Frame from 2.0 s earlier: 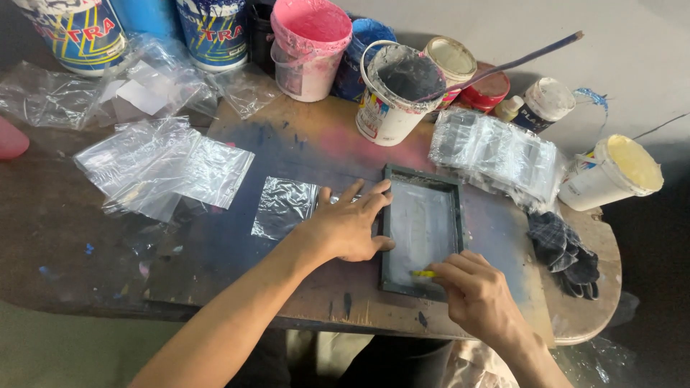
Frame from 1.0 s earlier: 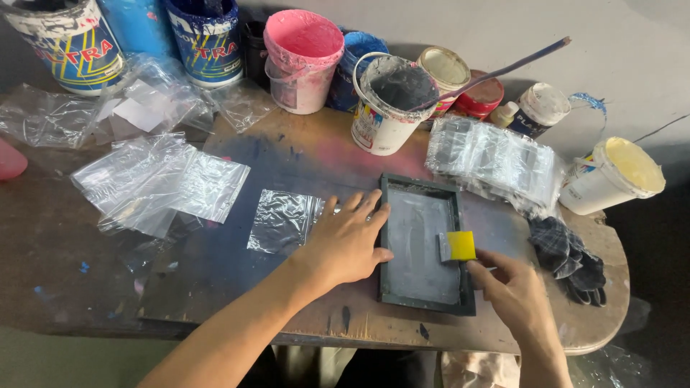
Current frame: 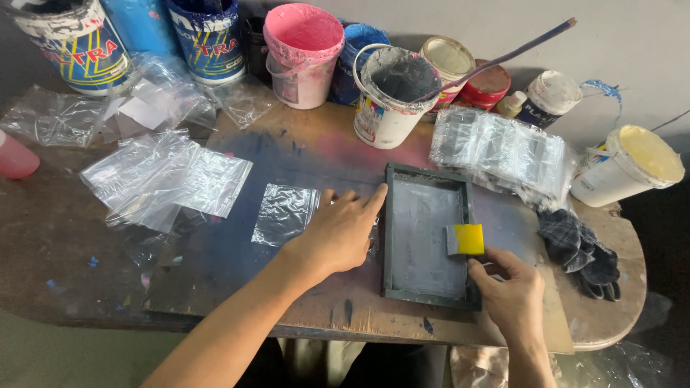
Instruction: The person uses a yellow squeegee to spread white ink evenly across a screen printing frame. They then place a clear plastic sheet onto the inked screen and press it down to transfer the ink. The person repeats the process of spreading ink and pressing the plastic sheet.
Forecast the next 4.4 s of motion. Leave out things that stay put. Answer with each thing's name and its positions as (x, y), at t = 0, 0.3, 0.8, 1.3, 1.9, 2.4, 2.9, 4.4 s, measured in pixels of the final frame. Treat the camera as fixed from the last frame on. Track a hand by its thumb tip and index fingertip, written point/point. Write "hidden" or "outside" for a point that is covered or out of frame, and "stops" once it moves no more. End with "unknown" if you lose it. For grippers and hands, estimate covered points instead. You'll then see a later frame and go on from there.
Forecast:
yellow squeegee: (466, 239) (468, 239) (471, 240) (521, 227) (427, 208) (413, 220) (411, 233) (413, 230)
dark screen printing frame: (430, 235) (431, 233) (433, 232) (476, 213) (385, 204) (374, 216) (376, 227) (380, 227)
left hand: (362, 237)/(383, 186) (358, 237)/(384, 181) (355, 236)/(383, 178) (364, 228)/(386, 187) (341, 193)/(329, 177) (333, 206)/(322, 186) (337, 214)/(328, 196) (340, 218)/(331, 201)
right hand: (473, 264)/(475, 249) (474, 266)/(477, 248) (476, 266)/(483, 248) (523, 256)/(538, 237) (437, 237)/(445, 217) (452, 248)/(450, 231) (440, 255)/(440, 233) (440, 258)/(442, 232)

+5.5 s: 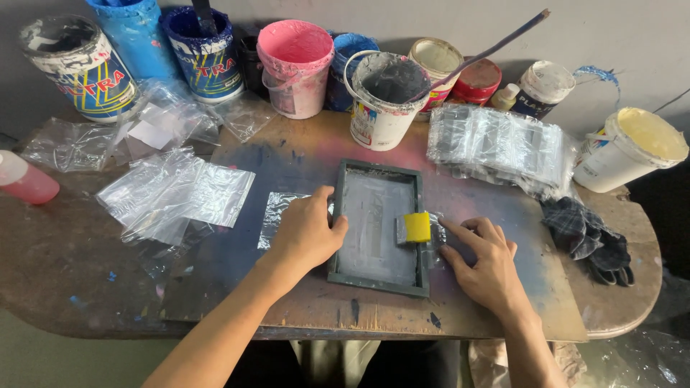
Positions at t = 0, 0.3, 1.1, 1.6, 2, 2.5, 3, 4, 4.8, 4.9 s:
yellow squeegee: (414, 227) (414, 227) (414, 227) (414, 227) (414, 227) (405, 211) (390, 186) (376, 181) (377, 238) (385, 203)
left hand: (342, 218)/(329, 195) (340, 212)/(329, 192) (342, 243)/(353, 181) (342, 246)/(348, 177) (341, 249)/(343, 173) (339, 249)/(339, 182) (335, 248)/(336, 182) stops
right hand: (443, 251)/(444, 226) (432, 224)/(442, 228) (443, 254)/(436, 224) (443, 254)/(437, 225) (449, 244)/(449, 217) (409, 207)/(421, 213) (391, 187)/(388, 182) (384, 184)/(375, 180) (386, 244)/(376, 234) (392, 205)/(388, 203)

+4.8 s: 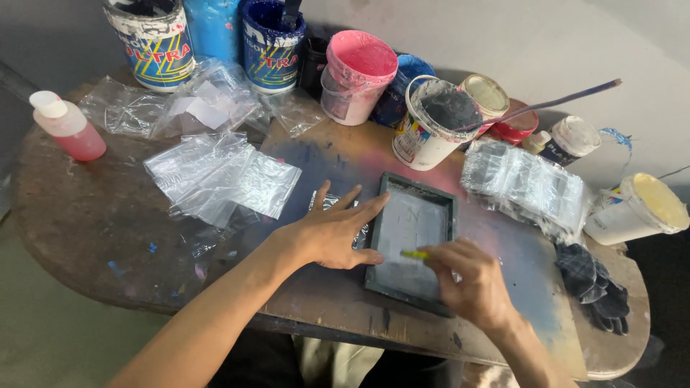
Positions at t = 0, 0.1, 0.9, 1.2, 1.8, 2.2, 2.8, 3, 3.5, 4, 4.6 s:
yellow squeegee: (415, 254) (426, 222) (408, 273) (426, 216) (406, 252) (430, 252) (407, 234) (406, 275) (420, 197) (405, 264) (425, 203)
right hand: (426, 262)/(418, 251) (435, 226)/(432, 223) (418, 276)/(410, 277) (427, 221)/(426, 217) (417, 254)/(409, 257) (436, 258)/(423, 251) (416, 234)/(409, 237) (414, 275)/(406, 278) (427, 198)/(425, 197) (419, 267)/(407, 263) (437, 206)/(429, 199)

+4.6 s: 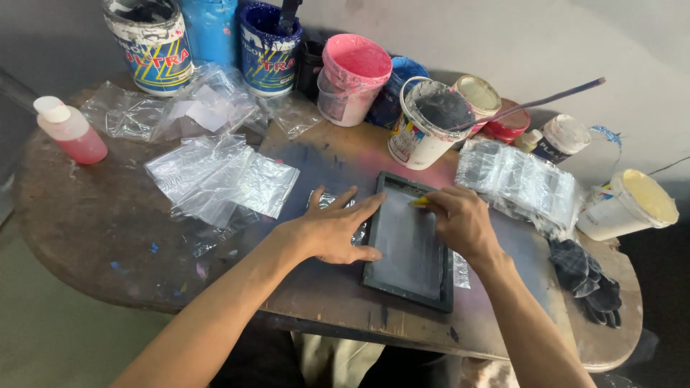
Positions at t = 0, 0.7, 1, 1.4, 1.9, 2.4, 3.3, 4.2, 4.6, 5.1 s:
yellow squeegee: (420, 202) (426, 271) (411, 197) (399, 251) (408, 195) (386, 240) (395, 191) (406, 276) (449, 242) (441, 250)
right hand: (432, 204)/(424, 198) (433, 273)/(423, 264) (417, 200)/(417, 195) (408, 250)/(401, 254) (413, 197)/(411, 193) (394, 238)/(386, 244) (404, 194)/(398, 194) (419, 281)/(409, 275) (457, 241)/(460, 224) (479, 258)/(482, 216)

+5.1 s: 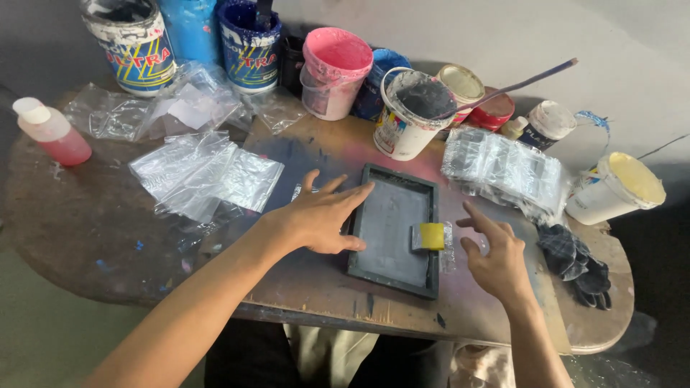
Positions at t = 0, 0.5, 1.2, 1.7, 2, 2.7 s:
left hand: (363, 243)/(371, 184) (370, 198)/(364, 186) (368, 202)/(351, 211) (369, 197)/(353, 209) (370, 196)/(355, 208) (371, 196)/(356, 203)
right hand: (465, 242)/(467, 201) (456, 257)/(451, 226) (456, 257)/(447, 238) stops

